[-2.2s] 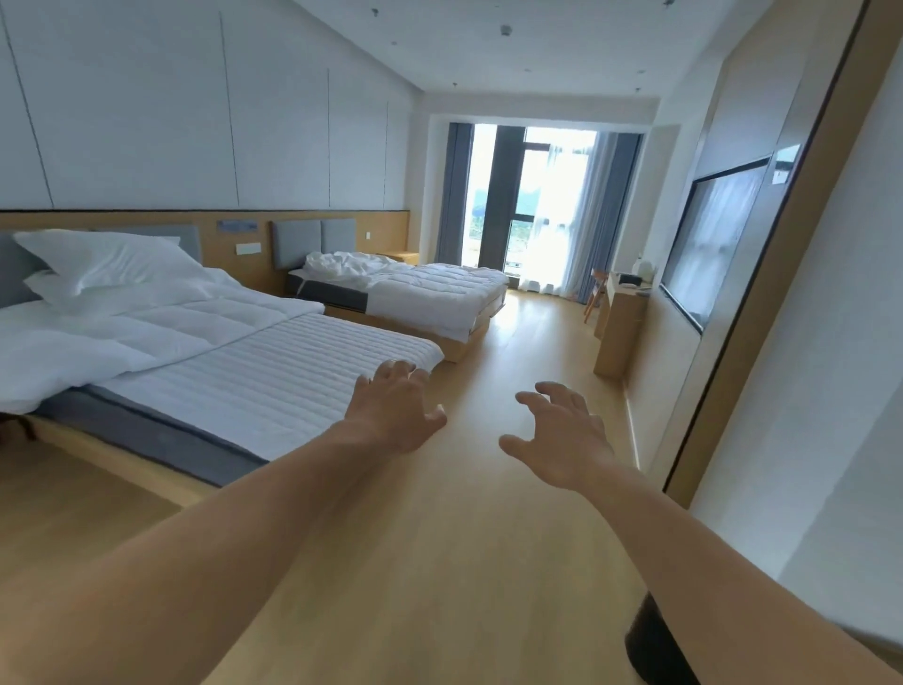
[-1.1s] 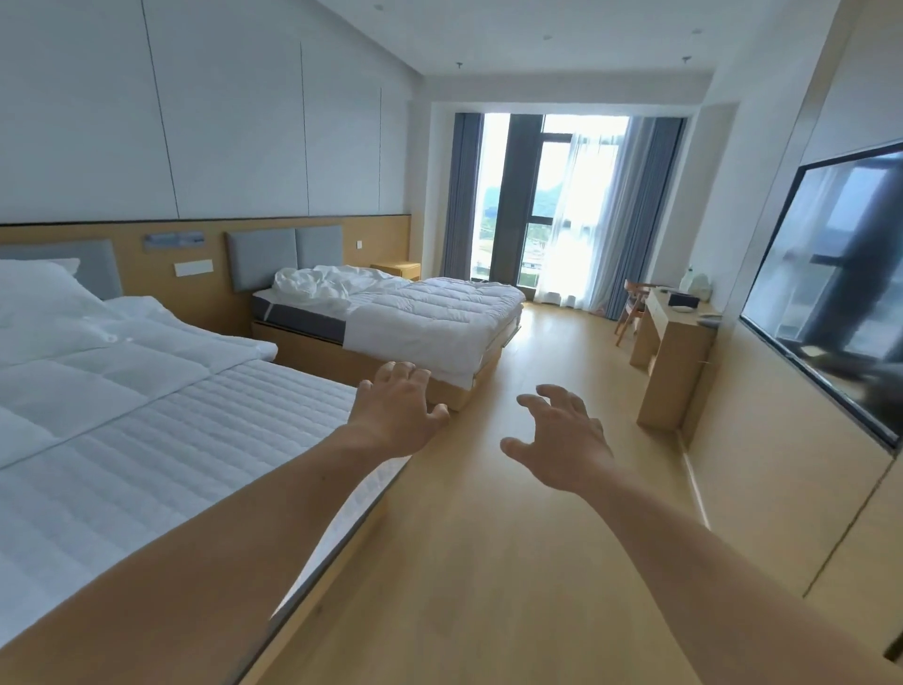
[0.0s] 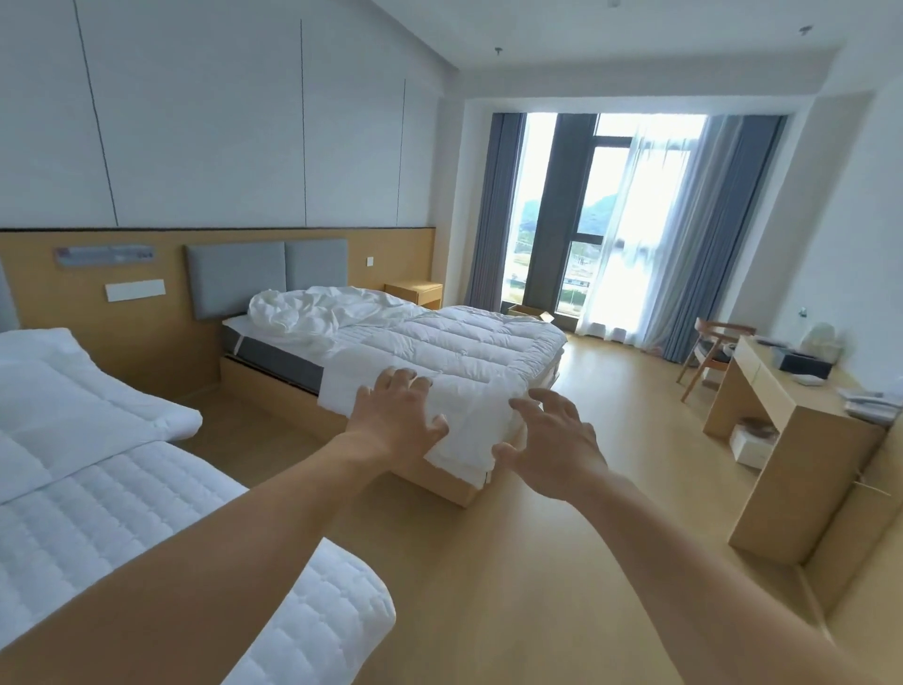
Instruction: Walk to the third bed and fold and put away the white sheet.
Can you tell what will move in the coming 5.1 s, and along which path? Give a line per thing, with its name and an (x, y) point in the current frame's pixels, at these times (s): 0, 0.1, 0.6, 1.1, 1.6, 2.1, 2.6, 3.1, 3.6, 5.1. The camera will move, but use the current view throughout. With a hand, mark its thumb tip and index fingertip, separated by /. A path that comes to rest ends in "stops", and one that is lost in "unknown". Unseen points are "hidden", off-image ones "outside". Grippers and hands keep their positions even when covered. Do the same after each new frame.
left hand: (442, 414)/(427, 377) (441, 382)/(427, 352) (436, 323)/(427, 308) (386, 297)/(374, 288) (332, 274)/(322, 268) (289, 256)/(281, 252) (253, 250)/(246, 248) (272, 266)/(270, 263) (284, 298)/(284, 294) (313, 277)/(313, 275)
right hand: (492, 442)/(510, 393) (486, 405)/(503, 367) (467, 335)/(478, 316) (413, 307)/(416, 293) (352, 280)/(354, 268) (308, 263)/(310, 252) (272, 259)/(276, 250) (288, 275)/(297, 270) (302, 305)/(316, 304) (318, 280)/(318, 275)

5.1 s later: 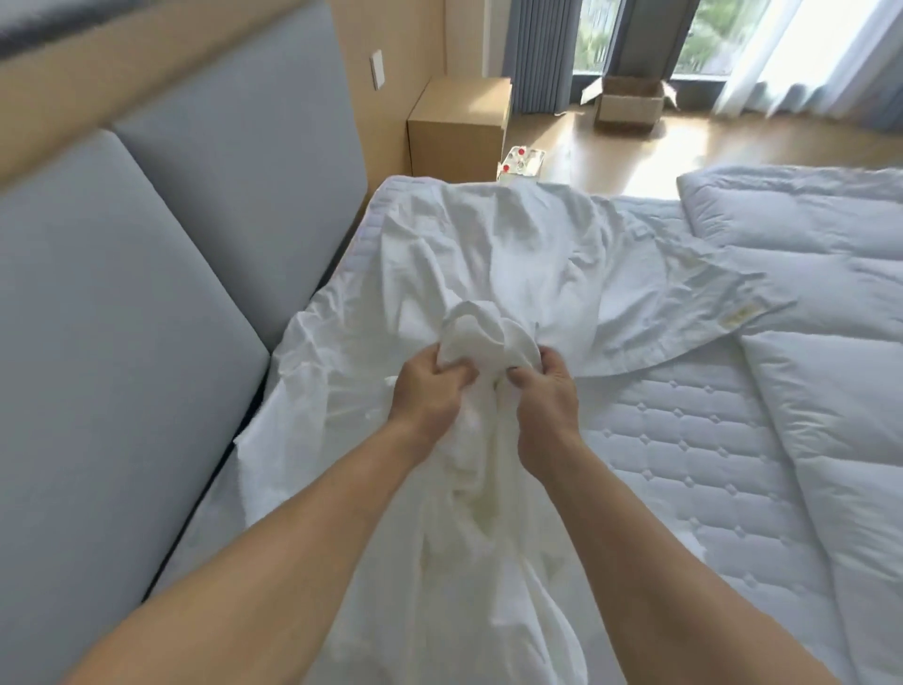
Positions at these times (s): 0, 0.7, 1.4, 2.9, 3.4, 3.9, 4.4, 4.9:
white bed sheet: (487, 367) (488, 429) (489, 435) (495, 421) (505, 523) (504, 538) (502, 519) (506, 481)
left hand: (474, 368)/(480, 363) (439, 653)/outside (469, 627)/(458, 568) (481, 366)/(472, 376) (468, 608)/(475, 653) (476, 617)/(464, 536) (467, 555)/(385, 516) (500, 475)/(465, 430)
right hand: (507, 373)/(506, 351) (511, 683)/outside (494, 603)/(512, 557) (485, 380)/(494, 384) (534, 595)/(545, 666) (526, 652)/(591, 599) (507, 584)/(594, 520) (514, 502)/(557, 447)

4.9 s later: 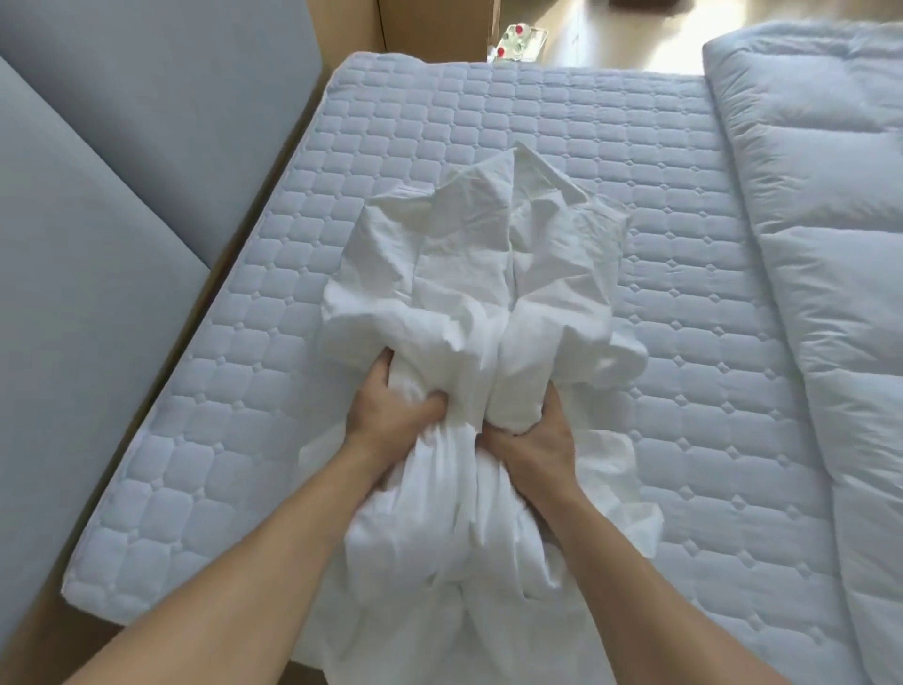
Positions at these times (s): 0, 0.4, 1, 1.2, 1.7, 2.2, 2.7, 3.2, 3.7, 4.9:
white bed sheet: (473, 403) (481, 373) (461, 386) (457, 392) (471, 371) (472, 364) (457, 391) (449, 530) (458, 576) (469, 566)
left hand: (450, 394)/(414, 343) (459, 412)/(415, 360) (454, 464)/(441, 358) (444, 495)/(431, 420) (426, 318)/(392, 284) (436, 280)/(383, 283) (415, 275)/(407, 297) (392, 556)/(378, 612) (491, 524)/(493, 466) (436, 543)/(373, 480)
right hand: (466, 424)/(524, 361) (485, 418)/(529, 372) (460, 400)/(488, 352) (467, 451)/(488, 414) (477, 333)/(534, 281) (502, 315)/(560, 273) (512, 262)/(505, 280) (510, 570)/(509, 628) (535, 601)/(562, 550) (472, 565)/(559, 476)

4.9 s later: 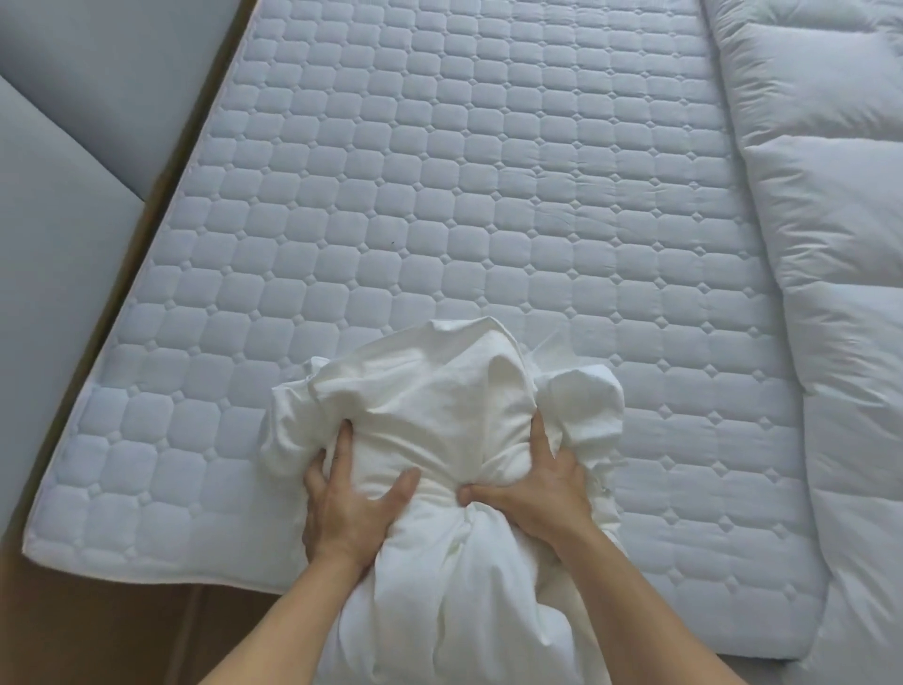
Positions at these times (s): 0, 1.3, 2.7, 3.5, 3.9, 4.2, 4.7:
white bed sheet: (451, 494) (478, 378) (474, 385) (480, 384) (498, 429) (510, 467) (502, 475)
left hand: (416, 474)/(347, 418) (448, 350)/(487, 257) (455, 294)/(455, 308) (436, 314)/(445, 323) (460, 380)/(470, 385) (503, 412)/(493, 395) (510, 392)/(507, 382)
right hand: (455, 492)/(541, 402) (494, 360)/(506, 312) (474, 375)/(566, 315) (468, 331)/(552, 258) (497, 376)/(532, 322) (529, 420)/(534, 420) (477, 486)/(534, 394)

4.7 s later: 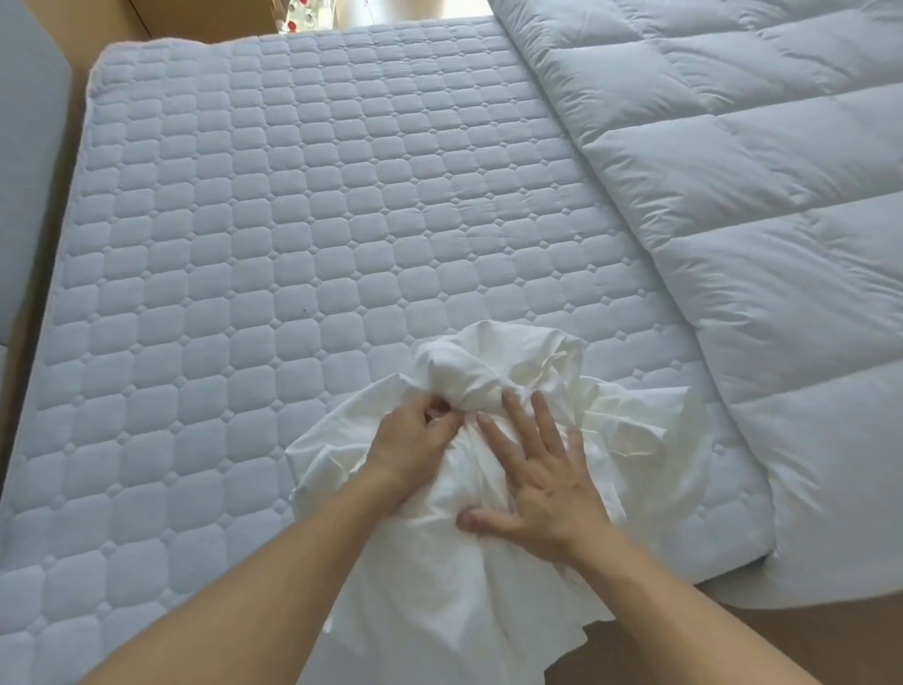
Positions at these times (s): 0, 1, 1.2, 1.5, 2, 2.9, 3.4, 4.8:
white bed sheet: (480, 494) (493, 475) (499, 483) (498, 492) (480, 320) (474, 402) (449, 374) (467, 387)
left hand: (461, 414)/(455, 406) (455, 404)/(395, 374) (442, 421)/(346, 409) (432, 429)/(372, 435) (450, 262)/(411, 215) (486, 360)/(457, 370) (458, 370)/(433, 332) (451, 306)/(407, 299)
right hand: (460, 513)/(483, 409) (476, 453)/(497, 351) (476, 456)/(495, 354) (477, 451)/(495, 364) (506, 341)/(528, 234) (467, 409)/(511, 319) (449, 329)/(464, 312) (462, 334)/(517, 299)

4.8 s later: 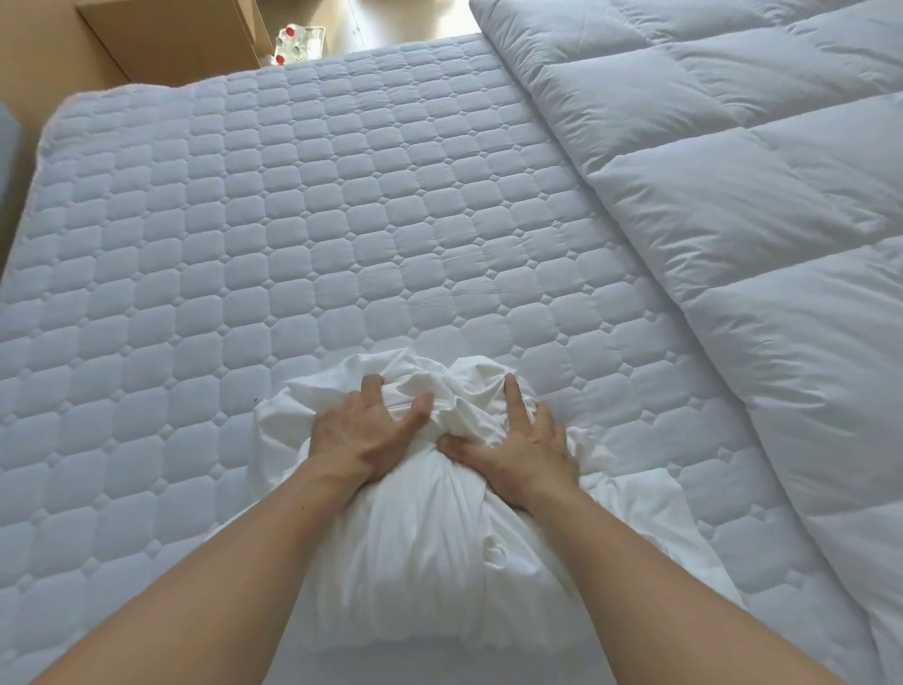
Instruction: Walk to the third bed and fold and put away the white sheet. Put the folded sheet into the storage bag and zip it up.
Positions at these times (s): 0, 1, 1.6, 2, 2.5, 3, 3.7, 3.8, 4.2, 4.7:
white bed sheet: (451, 501) (455, 562) (453, 627) outside hidden hidden hidden hidden hidden hidden
left hand: (428, 396)/(379, 379) (436, 503)/(364, 430) (424, 532)/(382, 506) (425, 659)/(396, 594) unknown
right hand: (440, 439)/(514, 375) (435, 490)/(487, 400) (450, 541)/(476, 471) (468, 663)/(484, 539) unknown

